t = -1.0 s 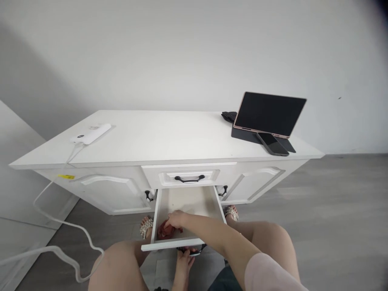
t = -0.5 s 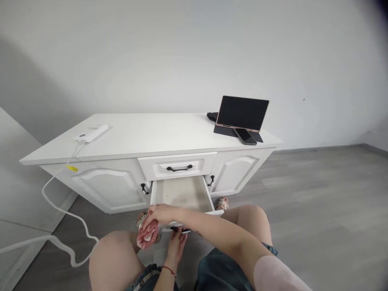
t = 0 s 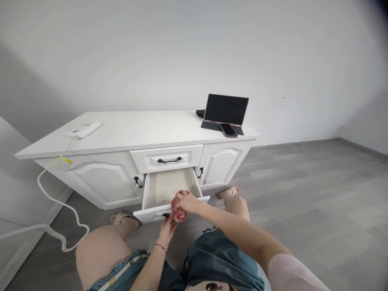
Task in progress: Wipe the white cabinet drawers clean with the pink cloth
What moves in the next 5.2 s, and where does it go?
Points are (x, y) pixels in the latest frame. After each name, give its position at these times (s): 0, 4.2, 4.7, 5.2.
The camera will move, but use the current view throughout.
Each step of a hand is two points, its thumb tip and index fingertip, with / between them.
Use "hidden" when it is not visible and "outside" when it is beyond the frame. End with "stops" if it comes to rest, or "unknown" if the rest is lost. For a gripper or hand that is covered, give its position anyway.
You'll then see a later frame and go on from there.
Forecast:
pink patterned cloth: (179, 209) hidden hidden (197, 207)

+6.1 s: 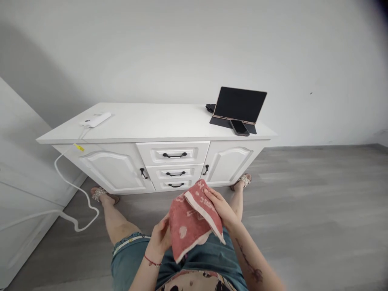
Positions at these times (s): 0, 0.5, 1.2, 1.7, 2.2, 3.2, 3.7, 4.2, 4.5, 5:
pink patterned cloth: (193, 219) (194, 206) (186, 214) (200, 212) (212, 210) (169, 188) (151, 179) (156, 158) (159, 150) (171, 172)
white drawer with black handle: (174, 153) (174, 153) (174, 153) (174, 153) (174, 158) (174, 182) stops
left hand: (171, 222)/(176, 215) (187, 203)/(192, 204) (179, 216)/(182, 211) (171, 159)/(170, 159) (171, 161)/(168, 163) (165, 190)/(167, 187) (150, 188)/(155, 184) (166, 193)/(168, 191) (168, 194)/(169, 195) (169, 194)/(170, 195)

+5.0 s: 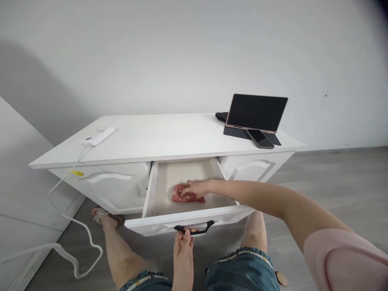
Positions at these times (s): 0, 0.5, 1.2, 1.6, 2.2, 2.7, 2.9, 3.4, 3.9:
pink patterned cloth: (185, 195) (199, 198) (196, 165) (200, 176) (209, 200) (246, 204) (229, 206) (150, 218) (169, 226)
left hand: (187, 231)/(188, 229) (188, 231)/(187, 229) (185, 231)/(185, 228) (187, 231)/(186, 228) (189, 230)/(187, 230) (189, 232)/(188, 232) (189, 233)/(188, 233) (182, 237)/(181, 229) (188, 239)/(184, 231)
right hand: (195, 201)/(182, 195) (203, 195)/(199, 193) (203, 169)/(195, 163) unknown

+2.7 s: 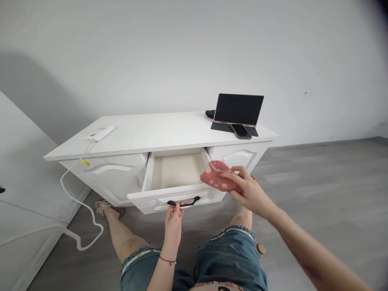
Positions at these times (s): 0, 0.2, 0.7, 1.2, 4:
pink patterned cloth: (218, 176) (208, 181) (147, 192) (163, 199) (224, 209)
white drawer with black handle: (179, 188) (180, 189) (181, 186) (181, 183) (180, 173)
left hand: (178, 203)/(178, 204) (179, 204)/(178, 206) (173, 208)/(173, 203) (177, 209)/(175, 204) (176, 182)/(176, 183)
right hand: (232, 187)/(219, 173) (219, 195)/(210, 183) (157, 204)/(147, 195) (168, 211)/(163, 205) (225, 203)/(222, 200)

